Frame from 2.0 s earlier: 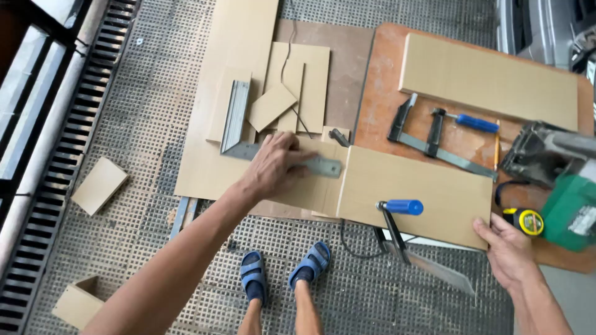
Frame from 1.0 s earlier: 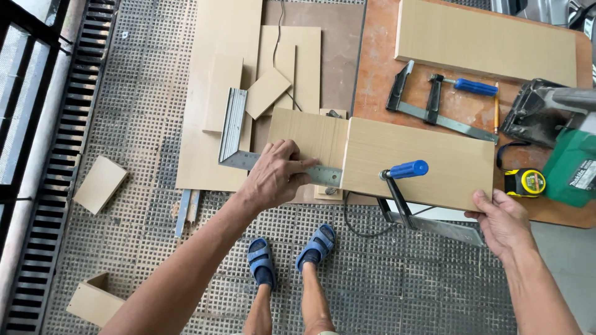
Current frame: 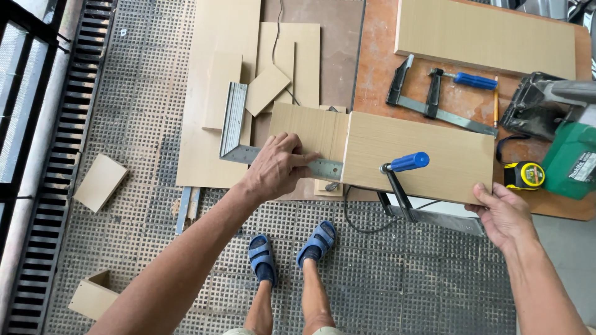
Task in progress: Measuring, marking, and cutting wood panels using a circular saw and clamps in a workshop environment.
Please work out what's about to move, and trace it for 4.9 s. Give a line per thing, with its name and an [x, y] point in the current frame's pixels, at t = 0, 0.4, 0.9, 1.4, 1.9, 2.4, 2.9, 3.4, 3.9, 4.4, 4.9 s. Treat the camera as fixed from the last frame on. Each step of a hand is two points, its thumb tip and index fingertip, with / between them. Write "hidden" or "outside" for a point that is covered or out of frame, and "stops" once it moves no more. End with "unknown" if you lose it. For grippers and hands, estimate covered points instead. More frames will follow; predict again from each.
metal try square: [242, 154] [237, 117] [243, 107] [240, 114] [359, 206] [377, 189] [371, 191] [359, 125] [376, 55] [391, 65] [431, 98]
blue-handled bar clamp: [398, 189] [398, 189] [398, 189] [398, 189] [371, 216] [392, 200] [387, 198] [382, 189] stops
blue-handled bar clamp: [434, 94] [434, 94] [434, 94] [434, 94] [434, 94] [434, 94] [434, 94] [434, 94] [473, 83] outside outside
left hand: [311, 176]/[320, 159] [302, 132]/[315, 112] [311, 125]/[322, 105] [309, 113]/[317, 90] [375, 220]/[359, 223] [402, 207]/[391, 205] [394, 210]/[387, 201] [388, 140]/[350, 136] [503, 55]/[481, 41] [511, 72]/[503, 59] [572, 318]/[552, 222]
right hand: [477, 186]/[473, 181] [482, 179]/[486, 166] [482, 175]/[478, 164] [477, 173]/[503, 155] [389, 190]/[392, 181] [395, 172]/[399, 165] [398, 174]/[393, 169] [416, 111]/[429, 119] [417, 102]/[435, 90] [504, 130]/[531, 114] [541, 240]/[574, 212]

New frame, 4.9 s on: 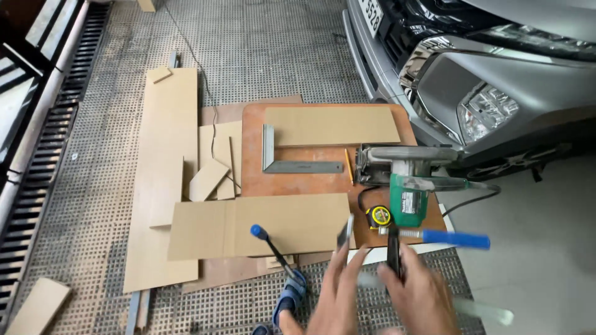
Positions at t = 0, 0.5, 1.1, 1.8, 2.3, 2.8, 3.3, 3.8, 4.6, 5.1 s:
blue-handled bar clamp: [277, 253] [277, 253] [277, 253] [277, 253] [277, 253] [277, 253] [277, 253] [277, 253] [277, 253] [304, 258]
blue-handled bar clamp: [394, 251] [339, 269] [333, 253] [333, 266] [331, 258] [334, 259] [335, 254] [340, 250] [340, 251] [362, 259]
left hand: [394, 321]/[356, 252] [336, 285]/[331, 290] [336, 260]/[341, 264] [354, 266]/[339, 251] [348, 257]/[341, 253] [346, 262]/[345, 255] [348, 263]/[343, 257] [350, 264]/[341, 253] [351, 280]/[336, 266] [300, 272]/[292, 255]
right hand: [379, 266]/[396, 240] [350, 282]/[350, 277] [330, 266]/[335, 258] [346, 254]/[327, 241] [326, 227]/[343, 226] [338, 236]/[342, 228] [335, 236]/[345, 226] [343, 227]/[348, 224] [348, 226]/[353, 225] [308, 223]/[320, 215]

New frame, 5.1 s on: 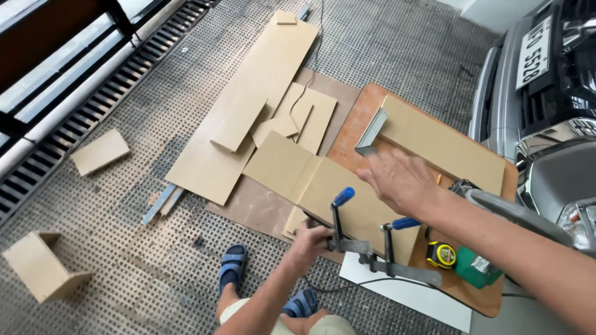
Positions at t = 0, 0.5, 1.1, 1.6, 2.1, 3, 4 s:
metal try square: [366, 146] [366, 146] [366, 146] [360, 146] [328, 129] [270, 149] [252, 178]
blue-handled bar clamp: [336, 221] [328, 227] [341, 223] [373, 243] stops
left hand: [328, 232]/[322, 215] [341, 238]/[325, 216] [308, 261]/[316, 248] [313, 145]/[309, 129] [374, 168]/[377, 150] [310, 170]/[321, 162] [297, 207]/[305, 195]
right hand: [365, 190]/[379, 189] [347, 220]/[352, 215] [338, 218]/[353, 210] [396, 171]/[397, 154] [389, 165]/[391, 155] [390, 245]/[409, 232] [386, 234]/[399, 228]

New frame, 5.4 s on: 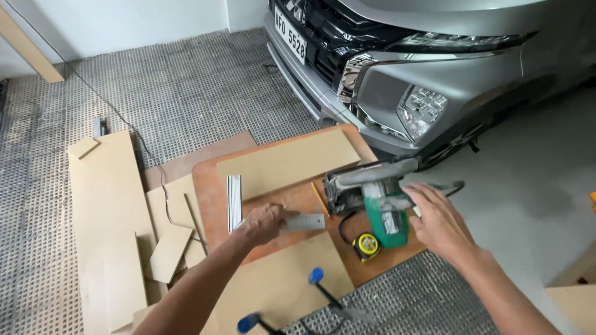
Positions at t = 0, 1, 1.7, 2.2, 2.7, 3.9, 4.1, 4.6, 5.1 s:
metal try square: [238, 225] [287, 219] stops
green circular saw: [380, 195] [407, 190] outside outside outside outside outside outside outside
short beige wood panel piece: [158, 318] [158, 318] [158, 318] [158, 318] [211, 314] [206, 309] stops
left hand: [282, 220]/[298, 213] [207, 267]/[205, 251] [189, 315]/[192, 278] [196, 312]/[200, 298] [183, 304]/[200, 314] [190, 292]/[196, 277] [192, 290]/[194, 272] [189, 308]/[181, 274] [188, 312]/[184, 279]
right hand: [412, 213]/[410, 185] [421, 211]/[415, 199] outside unknown

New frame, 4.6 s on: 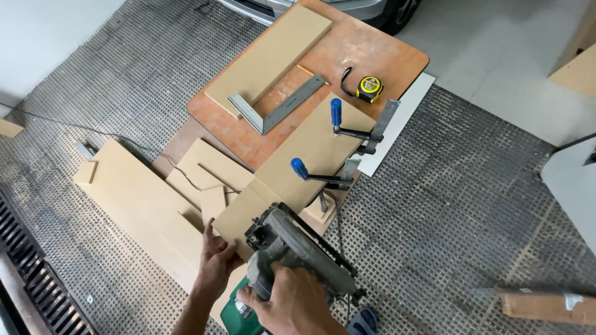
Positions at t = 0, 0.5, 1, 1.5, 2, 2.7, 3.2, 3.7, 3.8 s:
green circular saw: [284, 261] [282, 258] [279, 258] [277, 255] [274, 251] [269, 249] [265, 247] stops
short beige wood panel piece: [238, 220] [239, 218] [238, 221] [236, 221] [235, 221] [233, 231] [228, 236] stops
left hand: [233, 242]/[212, 221] [234, 244]/[217, 223] [212, 232]/[224, 228] [204, 233]/[223, 227] [203, 233]/[226, 227] [206, 237]/[224, 232] [222, 244]/[226, 236] [228, 252]/[226, 237] [230, 255]/[225, 237]
right hand: [240, 294]/[268, 287] [239, 292]/[267, 291] [237, 294]/[265, 287] [240, 300]/[264, 273] [242, 291]/[263, 269] [238, 285]/[259, 269] [233, 284]/[254, 268] [228, 280]/[248, 272] [227, 277]/[245, 268]

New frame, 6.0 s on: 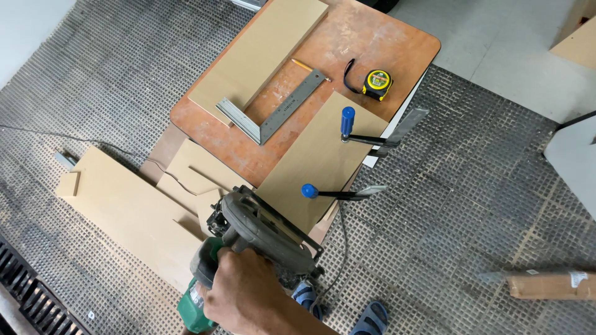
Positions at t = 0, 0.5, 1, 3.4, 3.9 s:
green circular saw: [242, 244] [241, 241] [236, 247] outside [401, 295]
short beige wood panel piece: hidden hidden hidden [179, 316] [217, 285]
right hand: [197, 288]/[223, 280] [197, 290]/[221, 281] [190, 290]/[219, 280] outside/[296, 332] [408, 315]/[401, 283]

